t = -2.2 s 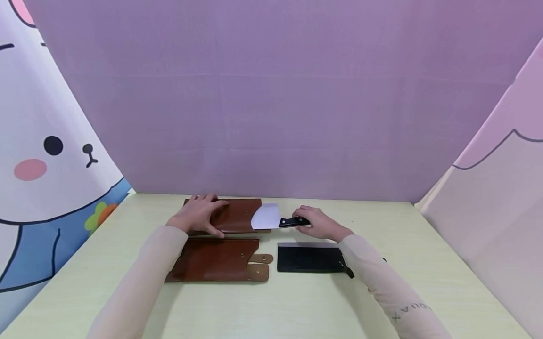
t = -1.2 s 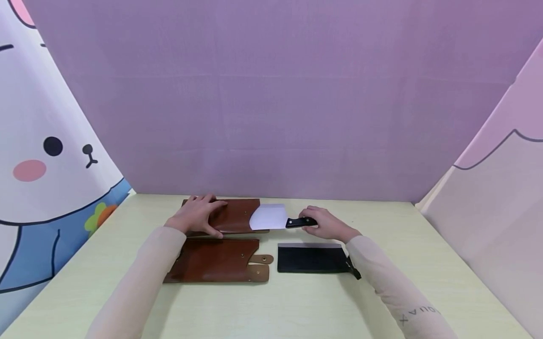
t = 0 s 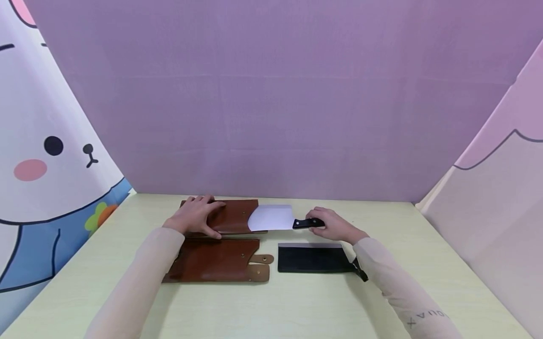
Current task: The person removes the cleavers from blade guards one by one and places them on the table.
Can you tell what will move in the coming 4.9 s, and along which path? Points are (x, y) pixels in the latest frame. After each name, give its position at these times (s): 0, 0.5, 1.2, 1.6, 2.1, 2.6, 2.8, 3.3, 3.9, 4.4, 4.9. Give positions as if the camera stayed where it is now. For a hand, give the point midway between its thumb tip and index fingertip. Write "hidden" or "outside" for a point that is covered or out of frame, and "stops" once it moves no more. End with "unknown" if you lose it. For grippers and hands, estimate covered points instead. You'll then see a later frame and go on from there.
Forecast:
silver cleaver with black handle: (278, 218) (282, 218) (285, 219) (288, 219) (291, 220) (295, 219) (296, 220) (300, 220) (307, 219) (315, 219) (319, 220)
right hand: (306, 226) (310, 227) (313, 228) (316, 228) (319, 228) (323, 228) (324, 229) (328, 229) (335, 229) (343, 230) (348, 231)

